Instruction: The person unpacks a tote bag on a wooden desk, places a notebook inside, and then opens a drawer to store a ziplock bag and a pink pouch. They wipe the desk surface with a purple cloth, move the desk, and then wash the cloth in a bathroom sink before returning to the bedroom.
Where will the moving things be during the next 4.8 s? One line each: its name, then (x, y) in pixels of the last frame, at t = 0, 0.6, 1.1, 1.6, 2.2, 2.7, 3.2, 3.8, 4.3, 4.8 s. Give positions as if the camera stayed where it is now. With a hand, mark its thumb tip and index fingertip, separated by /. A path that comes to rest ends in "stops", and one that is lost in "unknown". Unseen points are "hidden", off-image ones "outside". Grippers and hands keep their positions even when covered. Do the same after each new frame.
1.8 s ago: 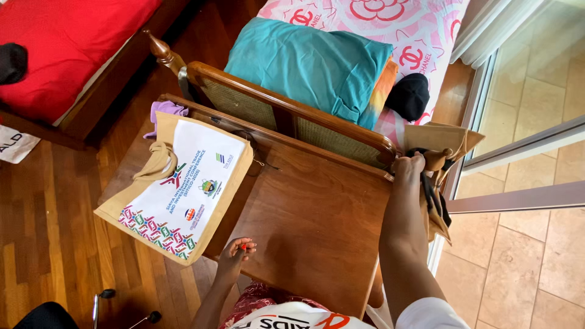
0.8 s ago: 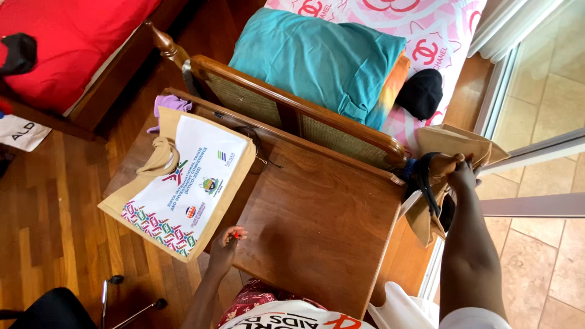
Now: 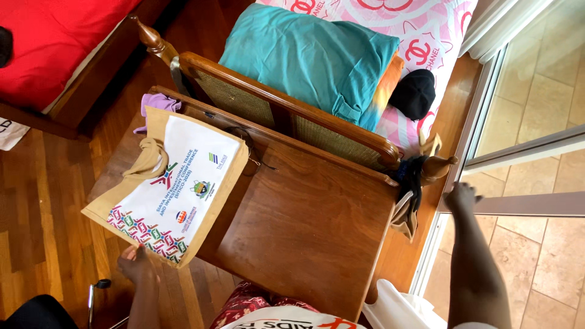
printed jute tote bag: (170, 186) (173, 186) (179, 183) (181, 186) (160, 198) (281, 243) (428, 328) (371, 275) (337, 260) (341, 264)
left hand: (140, 244)/(137, 246) (104, 201)/(94, 215) (111, 201)/(111, 211) (111, 202)/(111, 201) (139, 250)/(143, 236) (228, 327)/(243, 316) outside/(336, 323) (281, 284)/(293, 277) (254, 267)/(268, 249) (324, 298)/(331, 266)
right hand: (443, 191)/(452, 181) (329, 224)/(336, 216) (189, 195)/(187, 189) (146, 156)/(150, 149) (145, 141)/(140, 140) (372, 306)/(332, 281) outside (482, 319)/(464, 293) (388, 288)/(374, 247) (334, 327)/(344, 253)

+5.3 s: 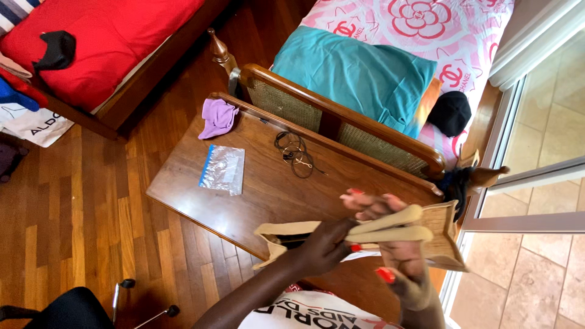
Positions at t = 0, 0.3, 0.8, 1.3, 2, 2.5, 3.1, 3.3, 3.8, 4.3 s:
printed jute tote bag: (361, 242) (293, 227) (238, 194) (228, 183) (223, 185) (211, 189) (216, 189) (216, 188) (237, 196) (293, 207)
black cable: (295, 153) (295, 153) (291, 151) (297, 152) (313, 87) (282, 220) (287, 229) (290, 232) (228, 207) hidden
left hand: (356, 246)/(363, 229) (279, 246)/(276, 240) (209, 246)/(215, 222) (189, 234)/(234, 207) (213, 214)/(228, 190) (186, 227)/(229, 182) (186, 233)/(236, 191) (182, 232)/(234, 191) (249, 234)/(259, 200) (322, 206)/(321, 191)
right hand: (377, 274)/(382, 201) (365, 258)/(340, 230) (286, 161)/(293, 136) (292, 159)/(300, 142) (311, 97)/(316, 95) (264, 204)/(260, 201) (245, 217)/(240, 211) (264, 213)/(259, 205) (280, 222)/(277, 220) (329, 230)/(348, 185)

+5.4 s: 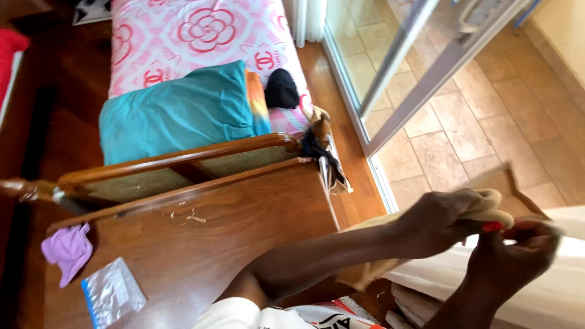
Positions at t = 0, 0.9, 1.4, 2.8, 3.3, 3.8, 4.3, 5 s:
printed jute tote bag: (439, 228) (388, 175) (349, 146) (337, 166) stops
clear ziplock bag with blue seal: (113, 292) (113, 292) (113, 292) (113, 292) (113, 292) (105, 292) (133, 284) (109, 299)
gold bangle with charm: (186, 214) (186, 214) (186, 214) (186, 214) (186, 214) (172, 214) (181, 227) (179, 246)
left hand: (480, 227)/(479, 208) (309, 199)/(314, 193) (285, 237)/(288, 234) (253, 276)/(253, 269) (161, 323)/(160, 317) (96, 321)/outside (116, 308)/(110, 309) (92, 321)/(73, 309)
right hand: (486, 210)/(509, 219) (432, 137)/(423, 141) (344, 102)/(346, 111) (288, 162)/(297, 147) (223, 245)/(224, 226) (171, 224)/(169, 217) (175, 239)/(177, 236) (170, 254)/(169, 248)

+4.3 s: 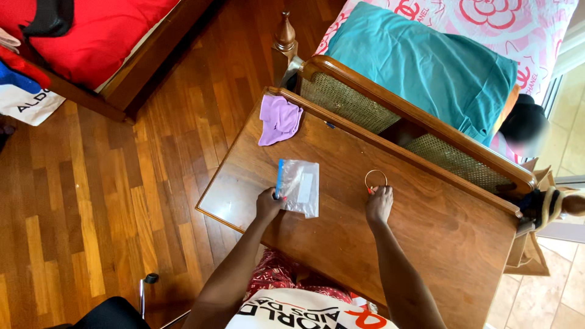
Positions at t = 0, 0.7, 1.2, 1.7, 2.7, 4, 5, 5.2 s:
clear ziplock bag with blue seal: (299, 187) (294, 192) (309, 196) (290, 204) (278, 203) (267, 195) (257, 204) (259, 204)
gold bangle with charm: (376, 180) (361, 193) (313, 198) (272, 204) (259, 205) (254, 199) (248, 211) (249, 214)
small dark clip: (330, 125) (330, 125) (330, 125) (330, 125) (322, 131) (328, 182) hidden hidden
left hand: (284, 198)/(278, 194) (284, 202)/(274, 179) (305, 201)/(309, 195) (270, 203)/(272, 191) (258, 198)/(265, 199) (250, 192)/(256, 187) (249, 208)/(251, 200) (253, 214)/(255, 200)
right hand: (373, 189)/(376, 188) (358, 197)/(360, 191) (317, 205)/(312, 198) (330, 139)/(329, 132) (325, 135)/(330, 119) (328, 183)/(327, 176) (316, 171)/(319, 153) (312, 152)/(316, 136)

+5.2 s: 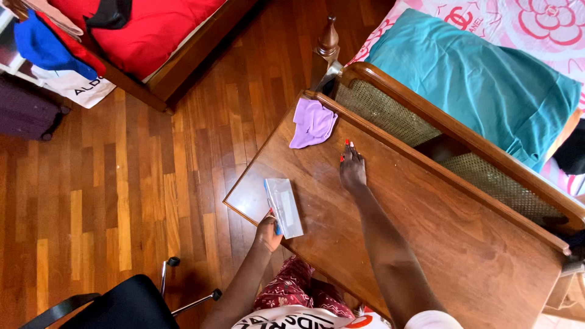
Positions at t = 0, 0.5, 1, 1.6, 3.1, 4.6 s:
clear ziplock bag with blue seal: (284, 207) (302, 235) (323, 287) (308, 297) outside outside
gold bangle with charm: (273, 216) (282, 240) (302, 288) (287, 299) outside outside
thin toothpick: (349, 143) (378, 255) (401, 328) outside outside hidden
left hand: (277, 216)/(281, 203) (294, 240)/(301, 233) (315, 290)/(323, 286) (299, 303)/(307, 297) outside outside
right hand: (343, 161)/(349, 145) (369, 271)/(373, 252) outside/(391, 314) (384, 324)/(387, 310) outside outside

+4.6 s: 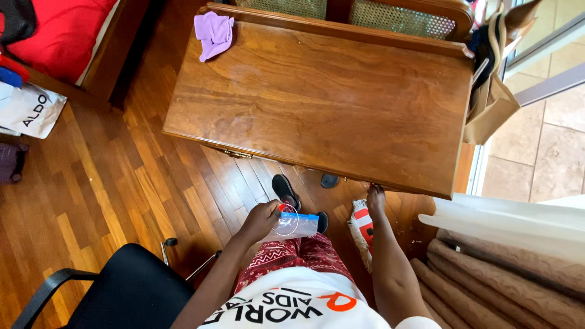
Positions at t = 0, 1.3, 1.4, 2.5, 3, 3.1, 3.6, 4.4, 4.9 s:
clear ziplock bag with blue seal: (294, 226) (303, 251) (302, 264) (321, 286) (301, 240) (306, 239) (325, 230) (318, 230) (320, 228)
gold bangle with charm: (286, 219) (292, 247) (291, 261) hidden hidden hidden hidden hidden hidden
wooden desk drawer: (352, 183) (352, 224) stops
left hand: (280, 213)/(279, 214) (295, 235)/(293, 236) (293, 248)/(294, 247) (312, 271)/(320, 263) (292, 241)/(297, 232) (296, 238)/(302, 231) (313, 241)/(319, 227) (312, 240)/(313, 231) (311, 234)/(315, 237)
right hand: (371, 180)/(368, 183) (350, 270)/(349, 268) (350, 275)/(351, 271) (339, 269)/(333, 267) (397, 272)/(396, 275) (397, 272)/(394, 272) (400, 270)/(398, 262) (397, 258)/(393, 255) (405, 243)/(401, 241)

